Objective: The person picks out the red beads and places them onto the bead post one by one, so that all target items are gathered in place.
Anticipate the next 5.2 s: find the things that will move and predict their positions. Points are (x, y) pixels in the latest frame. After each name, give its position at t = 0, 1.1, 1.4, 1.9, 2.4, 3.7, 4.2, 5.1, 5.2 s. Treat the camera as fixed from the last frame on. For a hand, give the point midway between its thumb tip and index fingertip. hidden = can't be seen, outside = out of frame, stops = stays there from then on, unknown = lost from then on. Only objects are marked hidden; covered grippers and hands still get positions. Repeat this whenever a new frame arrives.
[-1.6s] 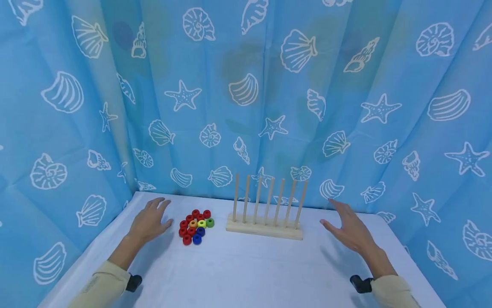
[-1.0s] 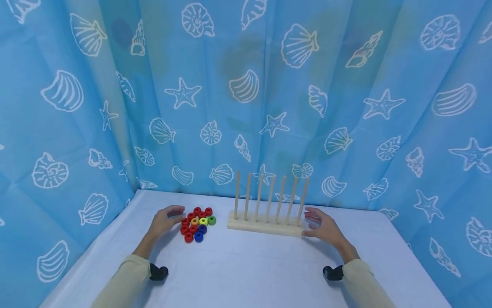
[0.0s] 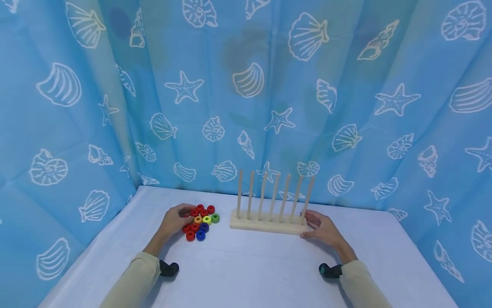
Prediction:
red bead: (194, 212) (197, 194) (208, 178) (232, 165) (241, 167) (239, 210) (238, 215) stops
left hand: (200, 210) (204, 192) (215, 177) (237, 164) (245, 165) (243, 206) (242, 210) (208, 195) (200, 199)

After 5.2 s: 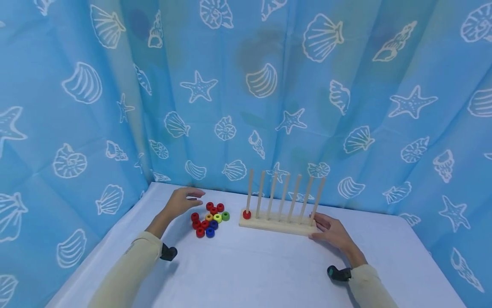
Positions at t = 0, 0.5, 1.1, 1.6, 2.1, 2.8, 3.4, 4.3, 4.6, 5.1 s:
red bead: (194, 216) (194, 216) (196, 216) (197, 206) (215, 183) (246, 165) (251, 166) (252, 172) (252, 172) (249, 194)
left hand: (210, 197) (200, 212) (203, 213) (205, 204) (221, 182) (250, 165) (256, 165) (256, 170) (257, 171) (255, 192)

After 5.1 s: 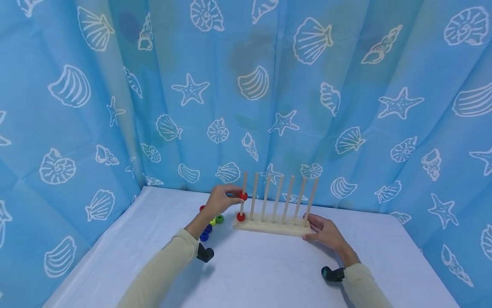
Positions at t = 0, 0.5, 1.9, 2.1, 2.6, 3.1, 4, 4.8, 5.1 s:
red bead: (243, 196) (242, 209) (241, 213) stops
red bead: (190, 229) (190, 229) (190, 229) (190, 229) (190, 229) (190, 227) (191, 212) (208, 198) (218, 186)
left hand: (248, 194) (247, 206) (222, 205) (207, 211) (199, 223) (199, 224) (201, 210) (214, 195) (224, 185)

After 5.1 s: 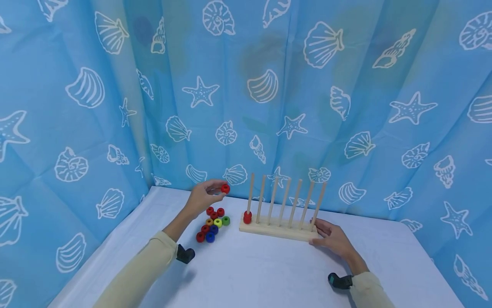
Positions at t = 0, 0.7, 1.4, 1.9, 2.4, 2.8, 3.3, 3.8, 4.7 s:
red bead: (225, 188) (250, 167) (252, 171) (253, 175) (251, 191) (249, 201) (249, 207) stops
left hand: (231, 187) (254, 168) (256, 170) (257, 174) (255, 188) (254, 198) (253, 204) (252, 207) (225, 195)

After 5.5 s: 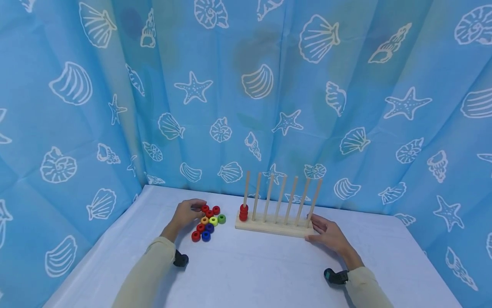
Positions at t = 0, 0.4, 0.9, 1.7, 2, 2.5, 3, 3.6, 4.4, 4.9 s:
red bead: (205, 209) (205, 208) (205, 206) (221, 183) (231, 176) (241, 167) (248, 167) (248, 177) (245, 200) (244, 202)
left hand: (211, 206) (211, 207) (212, 203) (227, 183) (237, 175) (246, 166) (252, 166) (253, 175) (250, 197) (249, 199)

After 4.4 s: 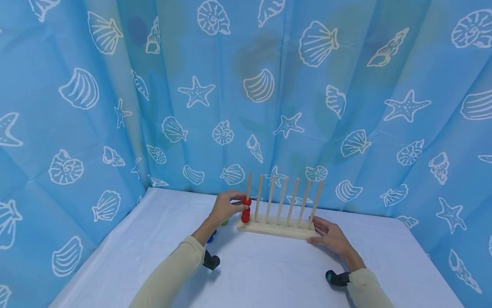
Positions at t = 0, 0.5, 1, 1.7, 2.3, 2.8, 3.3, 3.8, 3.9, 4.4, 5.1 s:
red bead: (199, 238) (199, 238) (199, 238) (199, 238) (199, 238) (199, 238) (199, 237) (198, 237) (198, 237) (201, 215) (220, 191)
left hand: (252, 199) (251, 201) (251, 203) (243, 196) (212, 215) (207, 232) (208, 234) (207, 234) (208, 234) (209, 214) (227, 189)

